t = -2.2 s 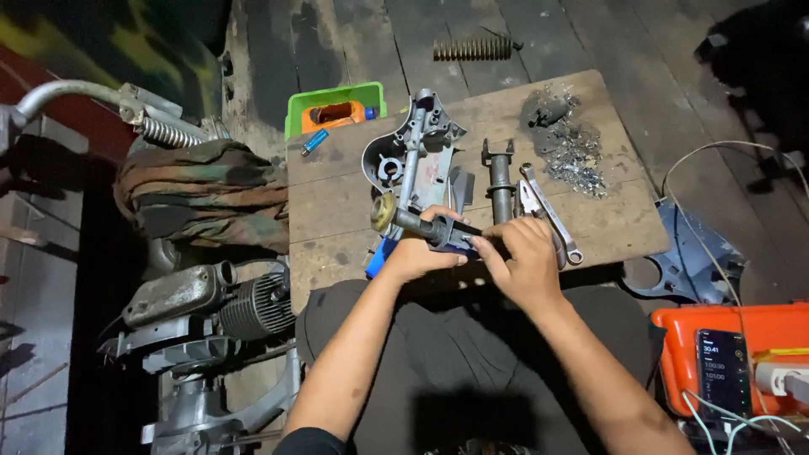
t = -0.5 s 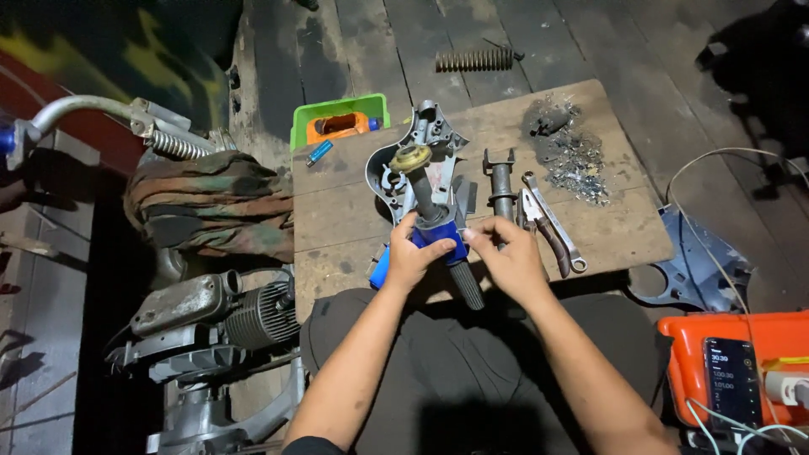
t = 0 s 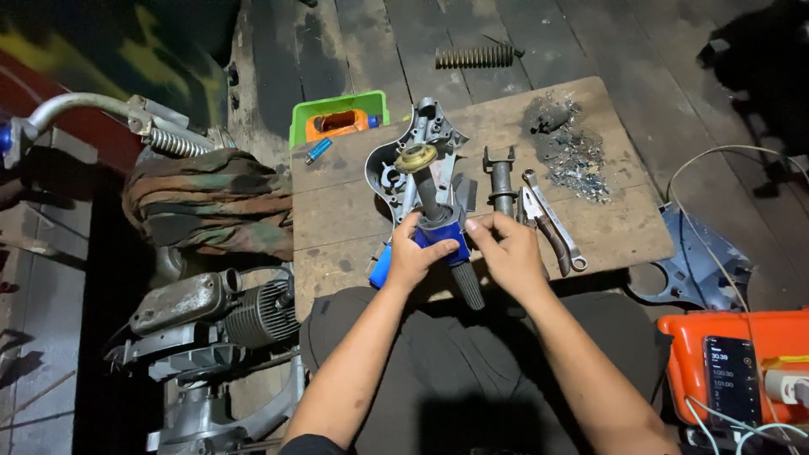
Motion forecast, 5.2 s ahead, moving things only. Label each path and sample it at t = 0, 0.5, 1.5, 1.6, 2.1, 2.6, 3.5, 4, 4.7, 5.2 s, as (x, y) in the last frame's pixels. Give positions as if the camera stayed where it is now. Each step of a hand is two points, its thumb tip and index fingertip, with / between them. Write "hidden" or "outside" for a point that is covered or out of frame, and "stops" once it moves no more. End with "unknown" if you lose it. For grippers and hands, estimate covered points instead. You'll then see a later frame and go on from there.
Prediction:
right hand: (470, 227)/(471, 236) (470, 235)/(469, 231) (475, 223)/(475, 238) (472, 228)/(472, 238) (471, 233)/(473, 238) (482, 225)/(478, 228) (487, 243)/(487, 227) (472, 234)/(475, 225) (478, 228)/(479, 241) (484, 226)/(488, 224)

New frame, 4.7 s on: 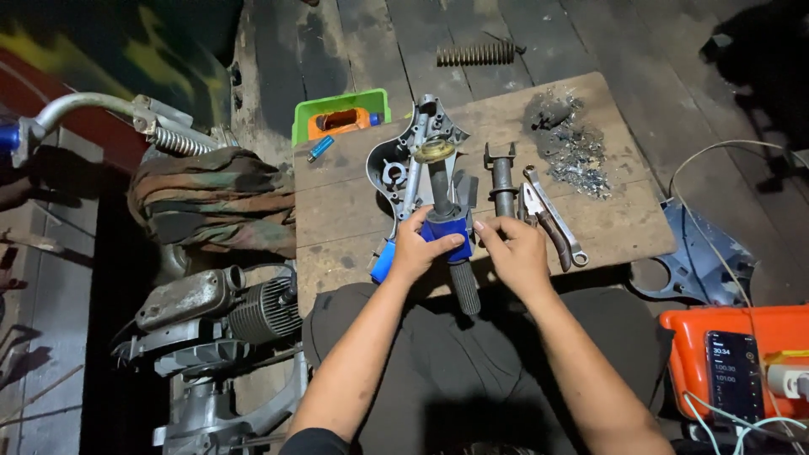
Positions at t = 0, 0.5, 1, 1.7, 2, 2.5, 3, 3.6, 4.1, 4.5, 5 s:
handlebar grip tube with blue housing: (447, 235) (446, 233) (445, 233) (425, 229) (429, 234) (435, 238) (437, 239) (443, 239) stops
left hand: (467, 239)/(450, 212) (465, 235)/(448, 210) (461, 233)/(444, 210) (414, 218)/(431, 205) (423, 218)/(436, 208) (435, 223)/(438, 222) (443, 223)/(436, 223) (461, 234)/(450, 223) (457, 232)/(446, 220) (460, 235)/(448, 224) (464, 238)/(452, 221)
right hand: (478, 224)/(479, 236) (484, 222)/(488, 220) (491, 220)/(492, 211) (510, 208)/(492, 222) (466, 228)/(467, 221) (457, 233)/(456, 230) (456, 233)/(459, 231) (467, 227)/(484, 252) (470, 237)/(479, 241) (471, 235)/(480, 245) (470, 237)/(480, 260)

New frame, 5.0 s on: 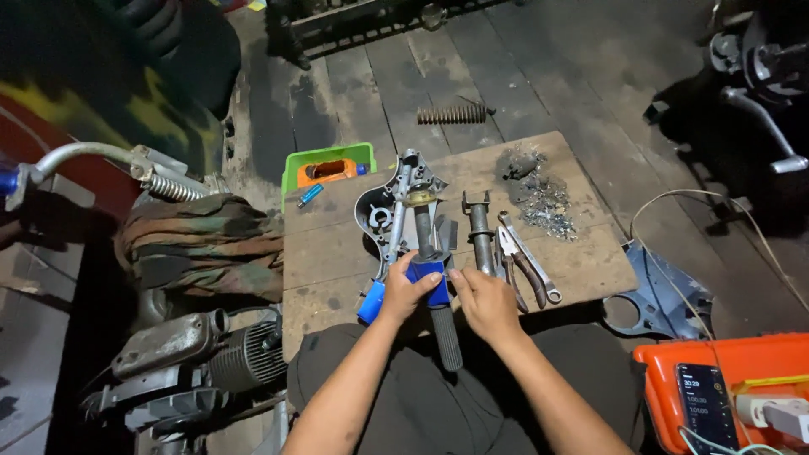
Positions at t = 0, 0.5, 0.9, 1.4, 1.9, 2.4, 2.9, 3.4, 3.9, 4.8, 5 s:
handlebar grip tube with blue housing: (431, 279) (436, 283) (441, 284) (426, 283) (402, 273) (384, 257) (383, 257) (417, 275) (423, 278) (429, 275) (433, 275)
long thin metal rod: (440, 252) (440, 252) (440, 252) (440, 252) (440, 252) (440, 252) (447, 258) (494, 256) (505, 258) (520, 241) (516, 231)
left hand: (446, 274)/(434, 259) (453, 281)/(441, 260) (460, 286)/(446, 262) (416, 266)/(431, 262) (385, 261)/(422, 254) (361, 244)/(393, 234) (357, 246)/(393, 235) (421, 262)/(416, 258) (436, 267)/(428, 259) (442, 265)/(432, 259) (444, 265)/(434, 260)
right hand: (452, 273)/(462, 294) (463, 279)/(465, 286) (471, 279)/(473, 301) (456, 262)/(448, 271) (415, 259)/(408, 258) (436, 297)/(453, 299) (453, 294)/(457, 303) (451, 280)/(451, 273) (460, 272)/(458, 270) (468, 254)/(475, 272) (473, 254)/(469, 251)

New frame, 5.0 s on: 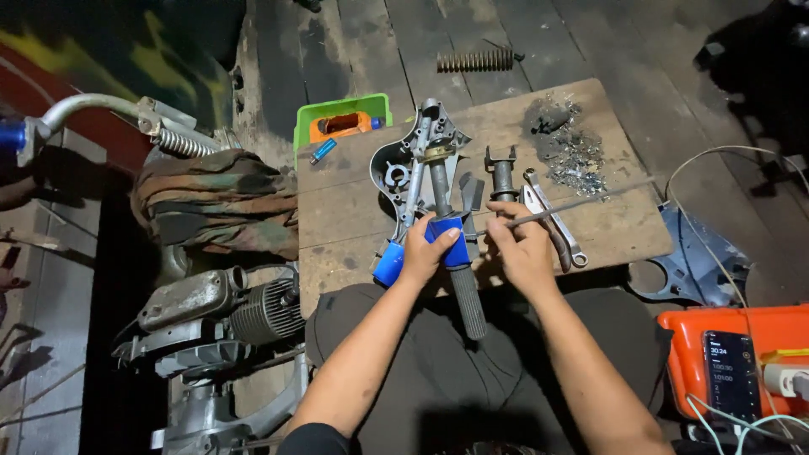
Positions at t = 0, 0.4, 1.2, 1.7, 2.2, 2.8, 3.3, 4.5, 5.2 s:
handlebar grip tube with blue housing: (450, 240) (449, 239) (453, 241) (455, 242) (454, 241) (418, 240) (423, 236) (458, 249) (464, 253)
long thin metal rod: (565, 206) (568, 205) (570, 216) (569, 213) (570, 214) (573, 216) (486, 227) (475, 232) (475, 232)
left hand: (462, 229)/(452, 225) (458, 225)/(450, 227) (463, 226)/(451, 232) (466, 227)/(455, 231) (462, 226)/(451, 230) (388, 209)/(437, 220) (409, 209)/(409, 227) (465, 226)/(453, 229) (472, 224)/(465, 234)
right hand: (494, 219)/(490, 216) (491, 223)/(493, 211) (505, 220)/(496, 227) (505, 221)/(506, 216) (498, 223)/(499, 226) (541, 220)/(536, 233) (471, 268)/(484, 275) (479, 252)/(480, 244) (489, 248)/(488, 257)

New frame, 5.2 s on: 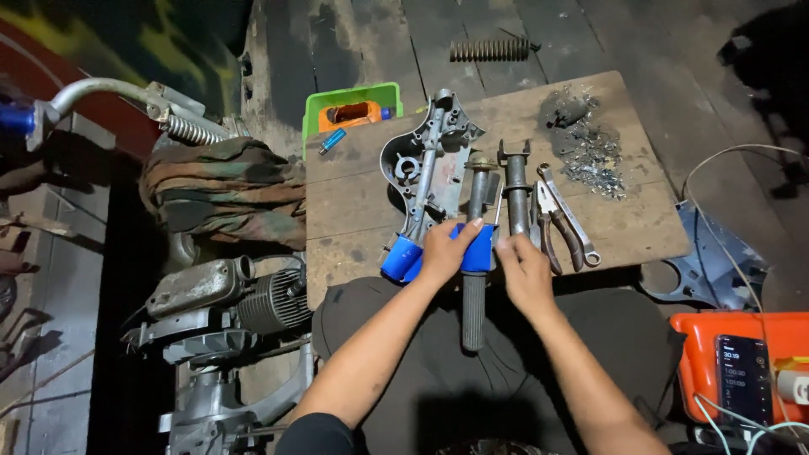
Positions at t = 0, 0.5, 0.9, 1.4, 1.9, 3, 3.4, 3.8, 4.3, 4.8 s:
handlebar grip tube with blue housing: (475, 248) (510, 202) (585, 183) (586, 187) stops
grey cast headset housing with blue end: (429, 162) (429, 162) (428, 162) (427, 163) (429, 174) (432, 180) stops
grey brush with tapered handle: (490, 190) (490, 190) (490, 190) (490, 190) (491, 195) (466, 221) (457, 224) (440, 238) (451, 222) (456, 224)
left hand: (485, 218)/(476, 228) (433, 196)/(422, 188) (437, 224)/(399, 210) (443, 235)/(410, 223) (401, 259)/(381, 227) (396, 254)/(380, 224) (397, 255)/(380, 220) (394, 255)/(380, 218) (390, 255)/(378, 219) (314, 201)/(341, 225)
right hand: (502, 244)/(500, 252) (507, 223)/(516, 234) (579, 203)/(606, 209) (593, 198)/(611, 204) (468, 243)/(480, 237) (487, 247)/(495, 240) (477, 253)/(477, 240) (475, 254)/(472, 242) (469, 242)/(473, 231) (475, 249)/(480, 239)

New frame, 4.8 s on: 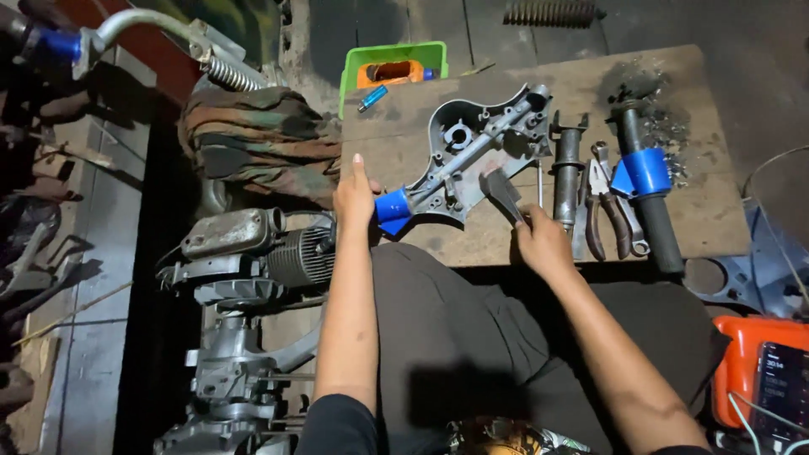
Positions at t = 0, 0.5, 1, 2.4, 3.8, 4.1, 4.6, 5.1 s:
grey cast headset housing with blue end: (479, 147) (479, 146) (465, 139) (462, 139) stops
grey brush with tapered handle: (502, 195) (512, 180) hidden (536, 175) stops
brown-handled pliers: (599, 195) (599, 195) (599, 195) (599, 195) (598, 195) (604, 209) (628, 198) (619, 198)
left hand: (355, 157)/(379, 184) (409, 211)/(399, 195) (482, 249)/(484, 228) (503, 225)/(498, 220) (505, 198)/(495, 210) (496, 198)/(496, 210) (497, 200)/(496, 212) (497, 212)/(497, 213)
right hand: (516, 224)/(521, 214) (502, 222)/(516, 190) (502, 169)/(514, 158) (521, 244)/(529, 185) (584, 242)/(611, 230) (608, 211)/(608, 228) (580, 238)/(592, 221) (594, 214)/(617, 222)

